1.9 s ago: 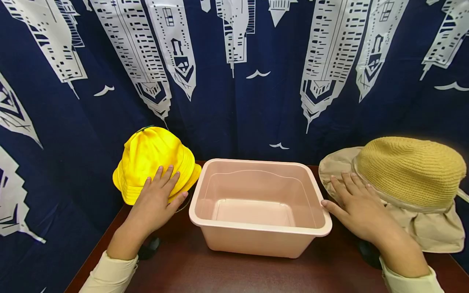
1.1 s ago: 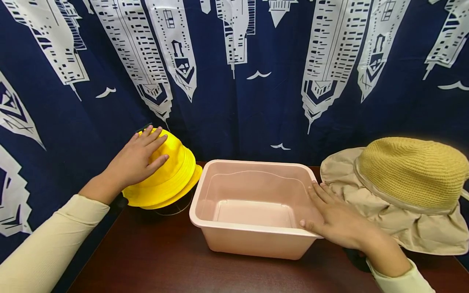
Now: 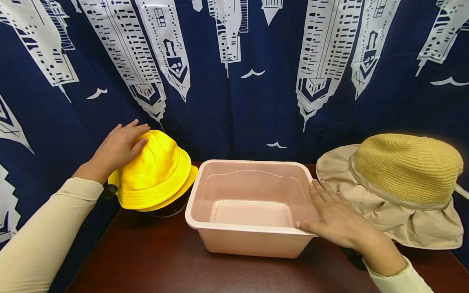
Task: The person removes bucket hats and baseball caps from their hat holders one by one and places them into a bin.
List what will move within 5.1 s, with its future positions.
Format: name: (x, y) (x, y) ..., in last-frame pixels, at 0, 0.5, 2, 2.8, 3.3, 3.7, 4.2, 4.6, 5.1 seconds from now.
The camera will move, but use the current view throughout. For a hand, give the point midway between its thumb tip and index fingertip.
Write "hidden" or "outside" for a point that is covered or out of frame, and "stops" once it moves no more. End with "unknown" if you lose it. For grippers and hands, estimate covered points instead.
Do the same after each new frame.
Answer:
yellow bucket hat with green sprout: (154, 168) (155, 167) (182, 153) (238, 177) (252, 189) (256, 195) (262, 199) (265, 201) (262, 208)
left hand: (153, 134) (156, 133) (186, 113) (247, 141) (271, 160) (272, 167) (275, 182) (275, 186) (276, 190)

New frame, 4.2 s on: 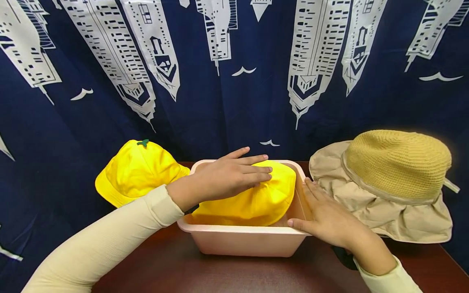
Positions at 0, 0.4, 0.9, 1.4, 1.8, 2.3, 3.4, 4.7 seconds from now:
yellow bucket hat with green sprout: (253, 199) (255, 202) (254, 208) (252, 211) (249, 209) stops
yellow bucket hat with green sprout: (141, 171) (141, 171) (141, 171) (141, 171) (141, 171) (141, 171) (141, 171) (136, 179)
left hand: (267, 182) (267, 186) (269, 189) (267, 195) (265, 184) (216, 156) (158, 145) (158, 149)

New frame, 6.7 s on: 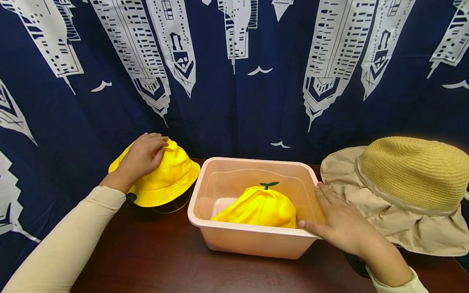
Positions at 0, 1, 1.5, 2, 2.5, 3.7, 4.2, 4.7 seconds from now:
yellow bucket hat with green sprout: (163, 174) (164, 173) (162, 171) (163, 174) (164, 173) (165, 166) (159, 167) (168, 158)
left hand: (171, 146) (169, 145) (164, 142) (171, 147) (169, 145) (166, 142) (160, 134) (168, 123)

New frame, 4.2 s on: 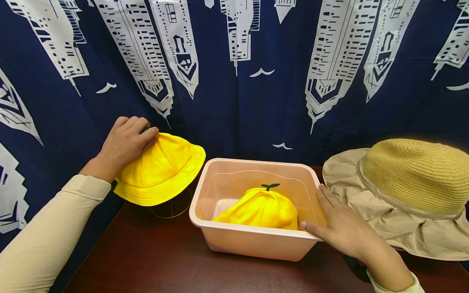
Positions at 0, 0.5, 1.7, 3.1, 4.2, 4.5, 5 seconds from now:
yellow bucket hat with green sprout: (162, 168) (170, 158) (253, 176) (267, 207) (255, 205) stops
left hand: (162, 134) (170, 124) (266, 134) (290, 179) (263, 174) (231, 184) (215, 200)

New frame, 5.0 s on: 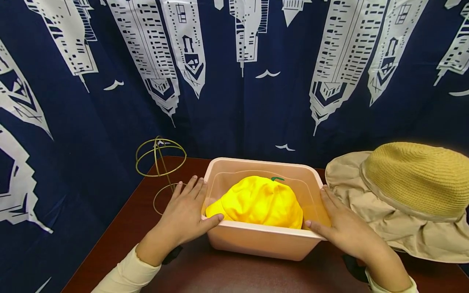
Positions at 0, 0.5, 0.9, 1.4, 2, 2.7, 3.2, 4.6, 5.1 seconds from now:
straw hat with beige ruffled brim: (412, 195) (412, 195) (412, 195) (407, 197) (409, 196) (380, 155) (325, 147) (273, 168) (271, 175)

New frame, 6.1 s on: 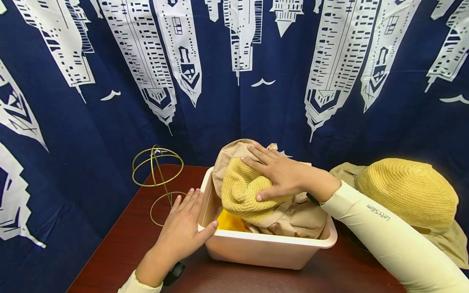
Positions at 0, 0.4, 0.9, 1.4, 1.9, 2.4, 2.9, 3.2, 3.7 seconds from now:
straw hat with beige ruffled brim: (265, 194) (264, 196) (262, 199) (259, 203) (261, 204) (261, 206) (260, 209) (258, 211) (261, 213)
right hand: (253, 178) (237, 198) unknown

